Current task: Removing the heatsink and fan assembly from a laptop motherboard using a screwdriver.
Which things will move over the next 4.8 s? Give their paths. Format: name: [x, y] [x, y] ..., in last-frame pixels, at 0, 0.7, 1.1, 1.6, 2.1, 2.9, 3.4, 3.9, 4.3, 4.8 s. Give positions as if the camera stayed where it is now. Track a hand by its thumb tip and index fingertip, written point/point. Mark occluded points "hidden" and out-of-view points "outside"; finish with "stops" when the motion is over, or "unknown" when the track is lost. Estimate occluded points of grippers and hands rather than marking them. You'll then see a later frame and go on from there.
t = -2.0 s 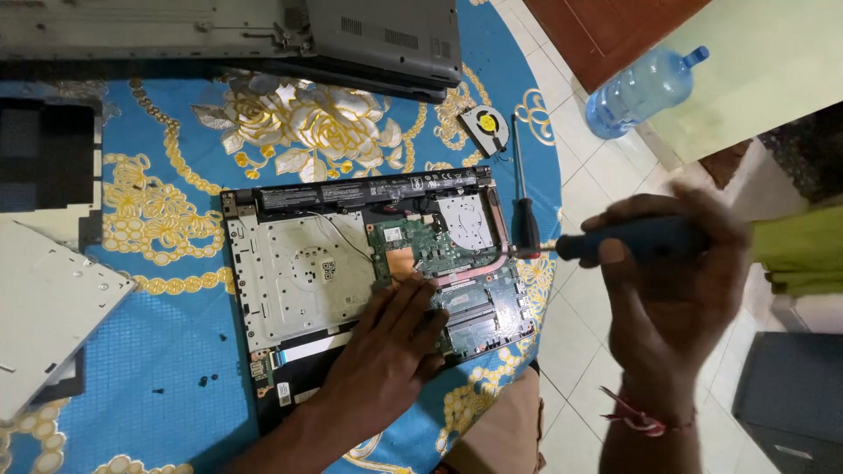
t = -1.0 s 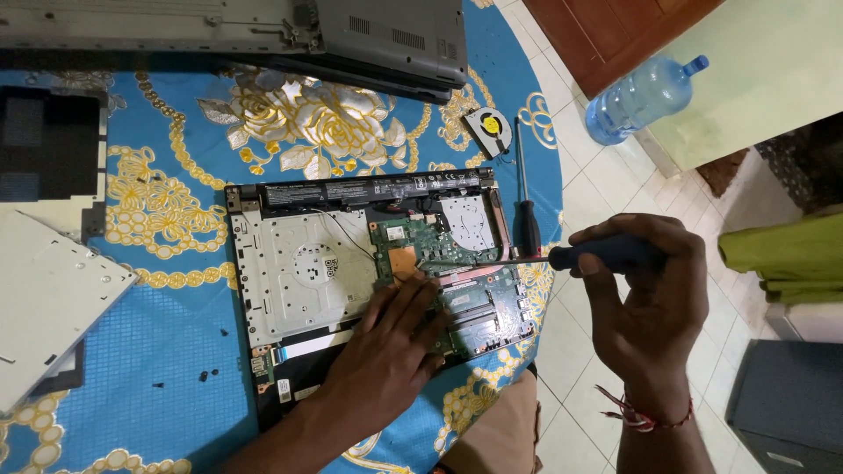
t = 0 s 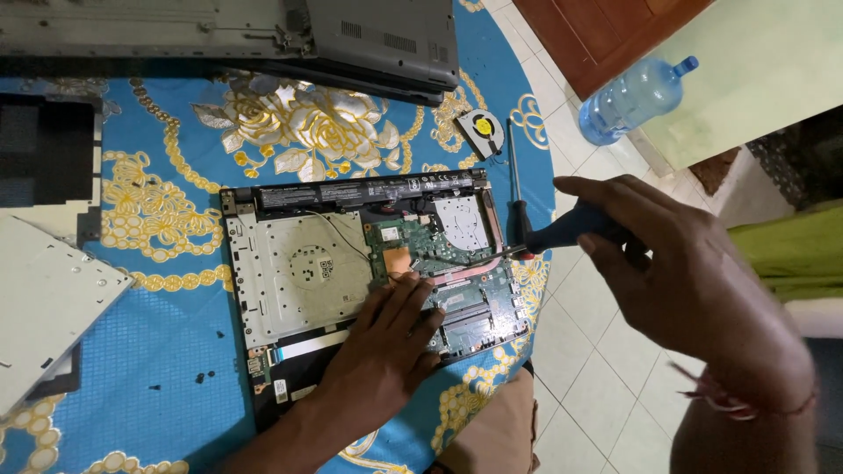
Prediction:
right hand: [590, 243]/[561, 189] [568, 251]/[568, 235] [577, 220]/[584, 206] [563, 210]/[578, 205] [577, 221]/[594, 194] [555, 217]/[584, 223] [559, 214]/[572, 218] [567, 206]/[603, 217] [556, 184]/[586, 214] [563, 223]/[591, 217]

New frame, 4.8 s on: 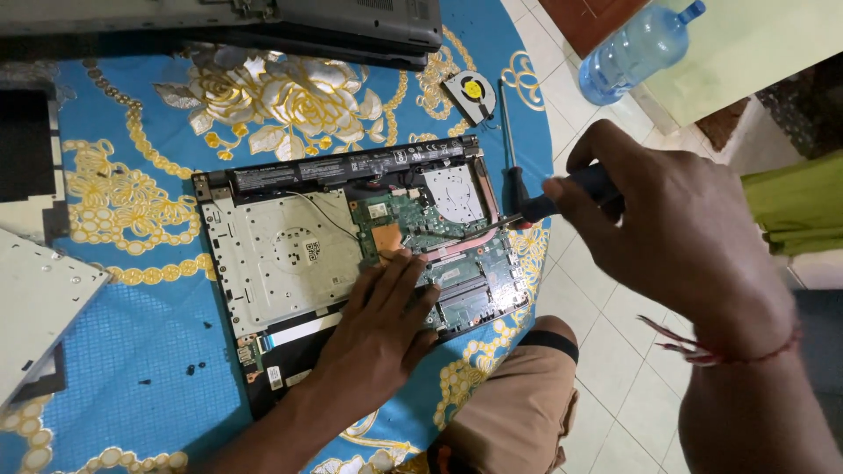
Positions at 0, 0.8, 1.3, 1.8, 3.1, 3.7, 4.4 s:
blue-handled screwdriver: [537, 208] [542, 204] [552, 199] [545, 211] [590, 210] [606, 343] [587, 322]
right hand: [561, 186]/[591, 177] [548, 147]/[586, 172] [596, 178]/[593, 147] [562, 186]/[592, 184] [614, 194]/[651, 138] [538, 317]/[546, 317] [528, 328]/[534, 330]

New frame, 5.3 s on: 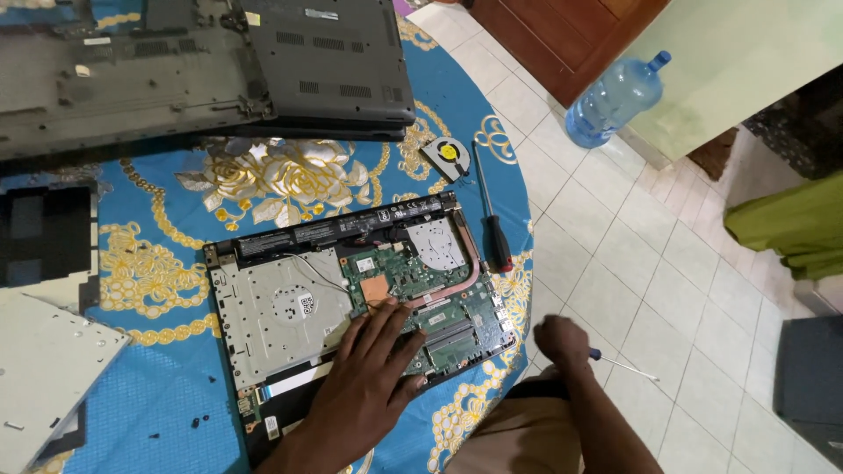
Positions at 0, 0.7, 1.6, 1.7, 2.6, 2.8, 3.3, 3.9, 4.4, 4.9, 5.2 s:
blue-handled screwdriver: [595, 354] [619, 309] [524, 297] [519, 294] [518, 290] [522, 284] [521, 285] [485, 309] [505, 275] [508, 268] [502, 269]
right hand: [543, 327]/[547, 337] [663, 253]/[677, 259] [574, 271]/[570, 253] [558, 296]/[562, 250] [548, 306]/[559, 257] [554, 301]/[561, 254] [550, 302]/[560, 255] [499, 343]/[489, 311] [526, 279]/[526, 250] [528, 259]/[527, 225] [517, 265]/[534, 232]

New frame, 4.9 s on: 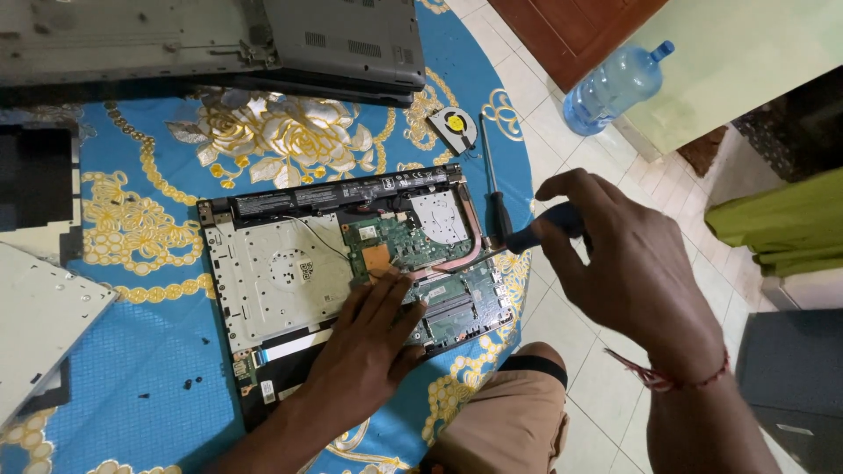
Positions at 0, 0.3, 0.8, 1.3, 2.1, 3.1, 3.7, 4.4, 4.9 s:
blue-handled screwdriver: [523, 240] [517, 240] [539, 239] [497, 273] [492, 273] [464, 277] [455, 276] [463, 268] [489, 258]
right hand: [544, 231]/[547, 197] [533, 237]/[553, 204] [562, 232]/[586, 209] [530, 294]/[535, 253] [519, 289]/[523, 254] [498, 310]/[469, 259] [482, 288]/[484, 254] [488, 284]/[487, 247] [512, 265]/[523, 226]

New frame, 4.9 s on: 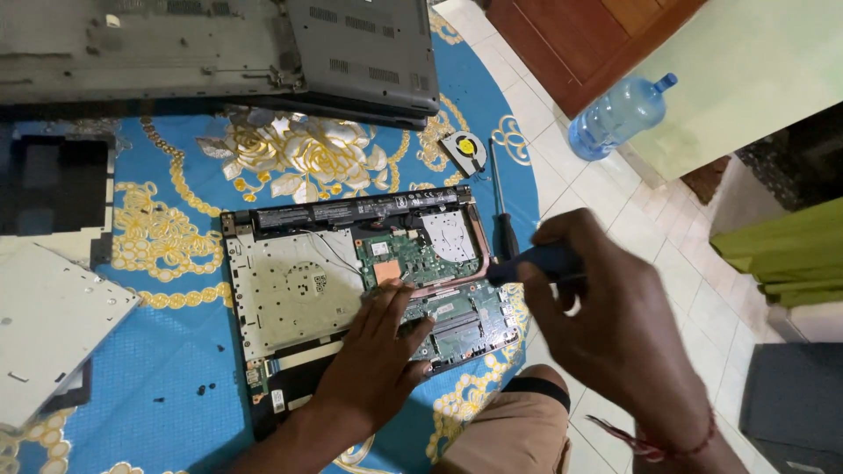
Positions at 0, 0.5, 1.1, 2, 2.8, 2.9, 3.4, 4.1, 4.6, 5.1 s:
blue-handled screwdriver: [504, 273] [499, 270] [496, 270] [501, 268] [500, 270] [492, 269] [474, 265] [476, 269] [523, 282] [520, 296]
left hand: [422, 366]/[426, 321] [426, 366]/[431, 322] [427, 366]/[431, 323] [427, 366]/[430, 321] [427, 364]/[429, 320] [427, 365]/[430, 322] [427, 366]/[430, 320] [364, 322]/[371, 276] [135, 403]/[155, 386] [196, 414]/[197, 395]
right hand: [527, 281]/[538, 243] [524, 277]/[529, 248] [521, 277]/[529, 248] [529, 281]/[530, 259] [516, 278]/[524, 259] [502, 259]/[525, 239] [476, 254]/[521, 249] [479, 261]/[525, 255] [500, 288]/[507, 275] [540, 294]/[518, 296]

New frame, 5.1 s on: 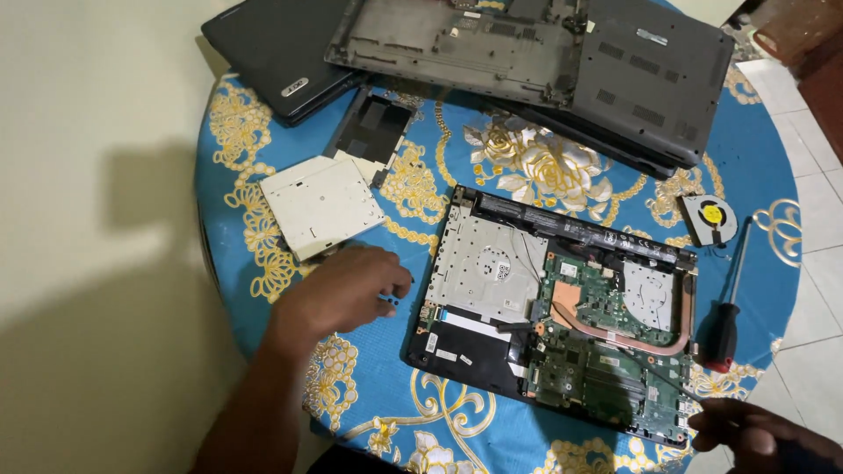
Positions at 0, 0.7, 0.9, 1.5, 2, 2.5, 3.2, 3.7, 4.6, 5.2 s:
blue-handled screwdriver: [718, 411] [735, 472] outside outside outside outside [758, 460] [770, 453] [744, 341] [726, 307]
small black screw: [396, 302] [535, 339] [583, 353] [598, 368] [590, 374] [596, 384] hidden hidden hidden hidden
left hand: [384, 318]/[390, 306] [488, 315]/[501, 313] [567, 352]/[574, 345] [573, 370]/[583, 355] [571, 371]/[584, 366] [575, 380]/[596, 376] [562, 375]/[585, 373] [565, 382]/[584, 379] [556, 351]/[574, 322] [558, 352]/[569, 323]
right hand: [751, 423]/[715, 409] [704, 464]/[737, 449] outside/[762, 473] outside outside outside [684, 443]/[732, 419] [675, 414]/[660, 392] [669, 324]/[661, 308] [661, 298]/[648, 293]

